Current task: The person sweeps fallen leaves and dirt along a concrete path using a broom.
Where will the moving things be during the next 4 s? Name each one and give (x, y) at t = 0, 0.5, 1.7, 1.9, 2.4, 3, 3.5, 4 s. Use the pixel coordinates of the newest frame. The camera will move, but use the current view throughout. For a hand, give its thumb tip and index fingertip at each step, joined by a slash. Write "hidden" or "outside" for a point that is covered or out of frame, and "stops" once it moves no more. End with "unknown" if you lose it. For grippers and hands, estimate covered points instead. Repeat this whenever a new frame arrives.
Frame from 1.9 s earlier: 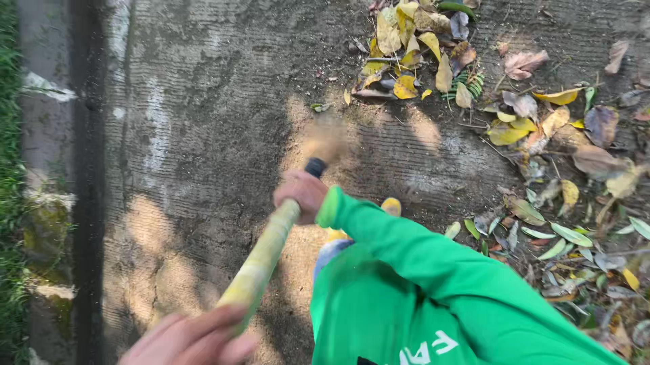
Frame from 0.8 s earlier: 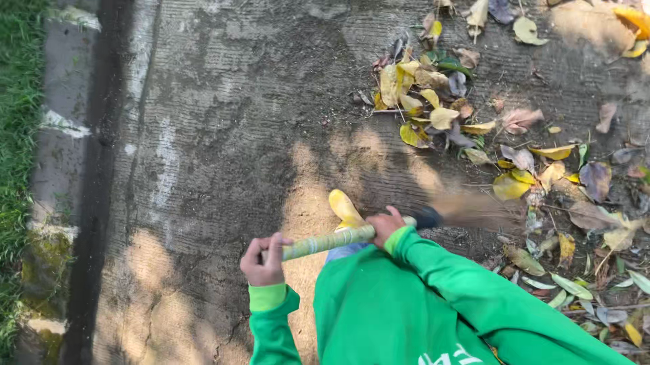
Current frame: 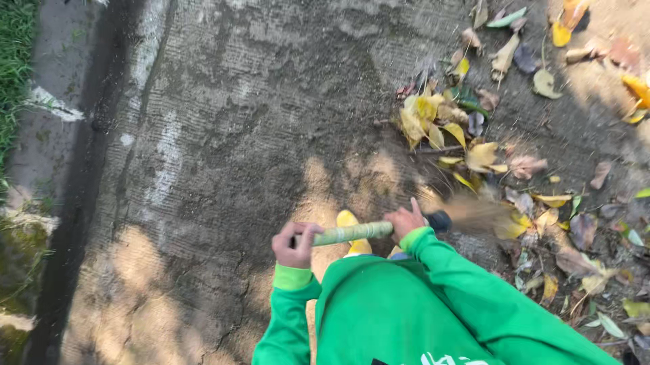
stick broom with bamboo handle: (398, 226) (364, 152) (537, 181) (516, 143) (559, 143) (521, 27) outside outside
left hand: (316, 218)/(316, 224) (415, 219)/(397, 217) (446, 133)/(448, 140) (514, 135)/(495, 146) (499, 99)/(496, 106) (604, 37)/(590, 35) outside outside
right hand: (391, 231)/(382, 218) (344, 171)/(343, 163) (477, 195)/(478, 185) (456, 170)/(463, 159) (499, 160)/(501, 152) (466, 68)/(466, 62) (488, 25)/(494, 13) (515, 48)/(514, 37)

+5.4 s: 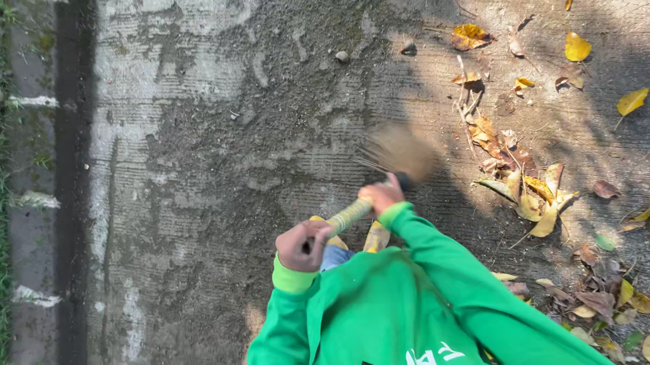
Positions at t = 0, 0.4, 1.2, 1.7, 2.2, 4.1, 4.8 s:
stick broom with bamboo handle: (376, 198) (307, 241) (281, 199) (252, 171) (239, 118) outside outside
left hand: (332, 229)/(324, 232) (244, 288)/(236, 301) (295, 282)/(286, 279) (81, 201)/(90, 211) (125, 140)/(125, 152) outside outside
right hand: (363, 205)/(360, 201) (294, 259)/(299, 246) (279, 220)/(283, 210) (263, 199)/(258, 191) (258, 153)/(251, 147) outside outside

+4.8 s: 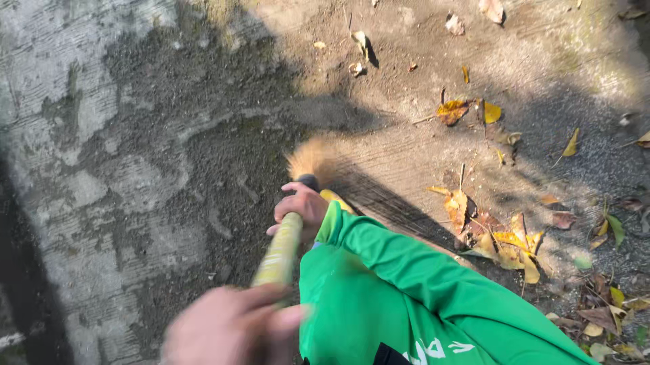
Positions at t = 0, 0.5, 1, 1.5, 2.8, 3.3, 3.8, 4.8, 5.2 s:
stick broom with bamboo handle: (294, 218) (360, 156) (391, 102) (323, 10) outside outside outside outside outside
left hand: (297, 313)/(270, 311) (238, 149)/(242, 156) (321, 99)/(321, 101) outside outside outside outside outside outside
right hand: (280, 238)/(285, 223) (347, 185)/(352, 178) (378, 135)/(373, 126) (311, 67)/(312, 58) (385, 14)/(397, 4) (418, 10)/(427, 5) outside outside outside

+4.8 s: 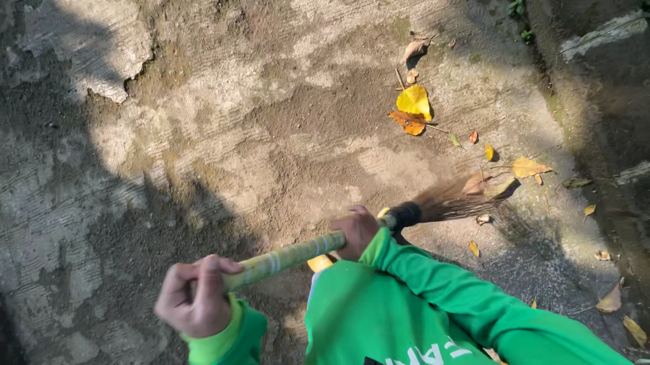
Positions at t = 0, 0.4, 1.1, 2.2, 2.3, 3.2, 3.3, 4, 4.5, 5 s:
stick broom with bamboo handle: (350, 235) (400, 181) (444, 151) outside outside (508, 22) outside (594, 53) (636, 112) (619, 146)
large broad yellow leaf: (413, 101) (413, 101) (553, 75) outside outside outside (565, 194) stops
left hand: (214, 257)/(215, 272) (391, 206)/(378, 205) (438, 174)/(429, 175) outside outside outside outside outside outside (635, 99)/(647, 87)
right hand: (339, 244)/(340, 239) (383, 190)/(382, 180) (413, 168)/(415, 154) outside (368, 8)/outside (455, 67)/(462, 62) (461, 42)/(469, 36) (509, 85)/(518, 81) (555, 125)/(566, 125) (549, 147)/(558, 146)

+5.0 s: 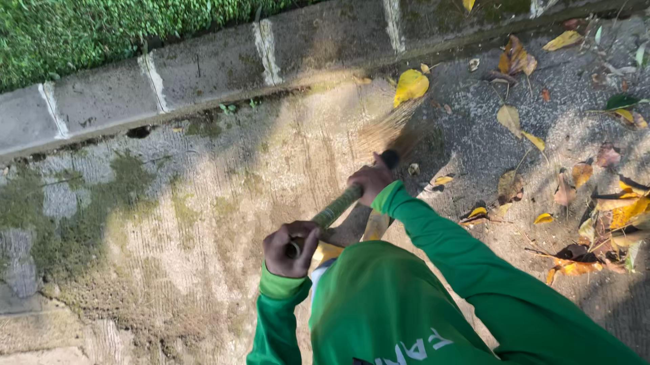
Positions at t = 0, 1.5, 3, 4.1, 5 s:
stick broom with bamboo handle: (364, 186) (414, 87) outside outside outside
left hand: (322, 238)/(313, 239) (320, 99)/(318, 104) outside outside outside
right hand: (354, 195)/(354, 192) (392, 119)/(389, 105) outside outside (629, 69)/(644, 71)

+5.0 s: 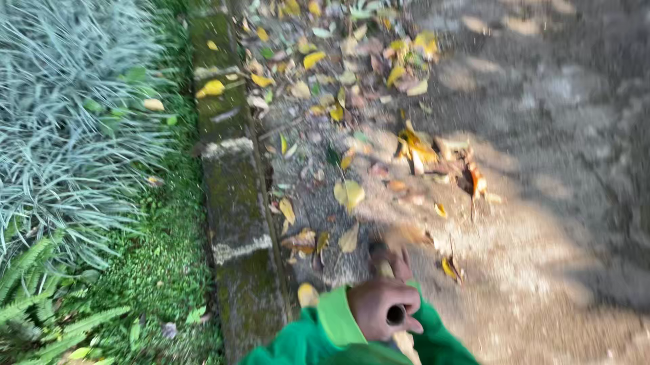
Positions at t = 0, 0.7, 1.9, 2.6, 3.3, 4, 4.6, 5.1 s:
stick broom with bamboo handle: (386, 270) (462, 325) (489, 219) (489, 116) (487, 108) (547, 78) (568, 42) outside
left hand: (419, 332)/(398, 315) outside (550, 363)/(546, 349) (561, 166)/(539, 150) (553, 134)/(543, 126) (622, 64)/(604, 61) outside/(620, 6) outside
right hand: (375, 261)/(376, 252) (440, 329)/(441, 316) (454, 237)/(453, 227) (454, 147)/(453, 137) (457, 127)/(455, 118) (511, 113)/(510, 97) (526, 89)/(523, 83) (520, 28)/(511, 17)

